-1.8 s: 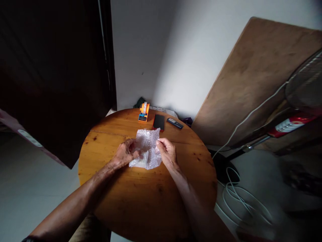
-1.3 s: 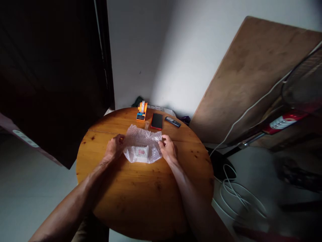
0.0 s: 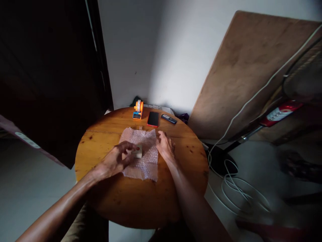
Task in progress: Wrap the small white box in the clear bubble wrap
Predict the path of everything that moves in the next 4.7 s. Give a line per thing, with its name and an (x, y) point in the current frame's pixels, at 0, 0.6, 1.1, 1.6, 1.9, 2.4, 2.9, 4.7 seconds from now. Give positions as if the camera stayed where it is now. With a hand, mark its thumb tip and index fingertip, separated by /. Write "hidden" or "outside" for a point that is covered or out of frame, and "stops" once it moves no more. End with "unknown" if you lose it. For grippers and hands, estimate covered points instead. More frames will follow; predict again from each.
small white box: (137, 151) (151, 141) (162, 144) (173, 146) (173, 146) (173, 146) (171, 146) (136, 152)
left hand: (134, 158)/(137, 151) (142, 168)/(137, 141) (143, 171)/(141, 144) (138, 160)/(136, 143) (133, 160)/(129, 140) (133, 166)/(131, 141) (133, 161)/(131, 140) (127, 154)/(131, 139)
right hand: (157, 139)/(157, 132) (153, 144)/(149, 134) (161, 145)/(159, 134) (145, 147)/(143, 140) (149, 144)/(146, 139) (152, 144)/(145, 138) (171, 151)/(167, 138) (142, 164)/(141, 158)

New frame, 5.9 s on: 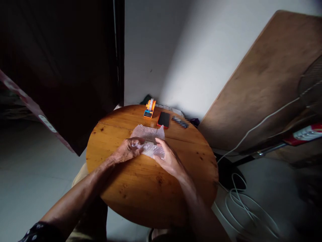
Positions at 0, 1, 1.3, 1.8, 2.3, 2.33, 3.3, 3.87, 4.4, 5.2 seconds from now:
left hand: (146, 150)/(148, 145) (148, 150)/(143, 146) (147, 150)/(146, 140) (149, 149)/(147, 140) (149, 149)/(147, 142) (149, 149)/(147, 142) (134, 140)/(133, 140) (128, 145)/(131, 141) (131, 144)/(129, 141) (135, 143)/(133, 144)
right hand: (155, 155)/(155, 138) (159, 151)/(161, 155) (158, 151)/(160, 155) (159, 150)/(160, 155) (160, 149)/(157, 147) (159, 149)/(156, 148) (149, 157)/(145, 152) stops

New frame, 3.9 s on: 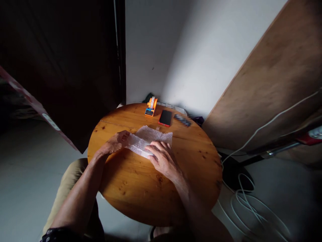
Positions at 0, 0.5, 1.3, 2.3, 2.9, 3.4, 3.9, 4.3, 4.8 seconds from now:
clear bubble wrap sheet: (150, 143) (151, 144) (154, 144) (155, 147) (156, 147) (157, 147) (158, 146) (154, 144) (151, 143)
left hand: (128, 143)/(131, 139) (131, 142)/(130, 139) (135, 142)/(133, 142) (148, 151)/(151, 151) (149, 152)/(152, 152) (149, 152)/(153, 153) (151, 154)/(155, 154) (151, 152)/(156, 142) (150, 154)/(154, 139)
right hand: (150, 155)/(145, 150) (150, 155)/(145, 151) (149, 156)/(145, 151) (164, 149)/(165, 143) (160, 154)/(157, 143) (162, 153)/(167, 159) (160, 151)/(160, 143) (155, 144)/(157, 135) (153, 154)/(152, 136)

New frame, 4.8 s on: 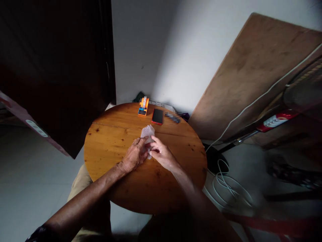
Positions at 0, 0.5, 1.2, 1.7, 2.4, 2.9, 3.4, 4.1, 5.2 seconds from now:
clear bubble wrap sheet: (148, 141) (148, 139) (148, 143) (148, 142) (149, 139) (147, 149) (145, 155) (145, 149) (146, 150)
left hand: (147, 151)/(150, 137) (147, 148)/(145, 146) (145, 150)/(148, 137) (147, 150)/(153, 145) (147, 148)/(151, 144) (145, 150)/(145, 138) unknown
right hand: (150, 152)/(148, 135) (147, 153)/(145, 135) (152, 139)/(148, 138) (155, 136)/(154, 133) (150, 132)/(149, 131) (152, 149)/(149, 151) (152, 157)/(145, 153) (147, 149)/(145, 144) (153, 145)/(146, 137)

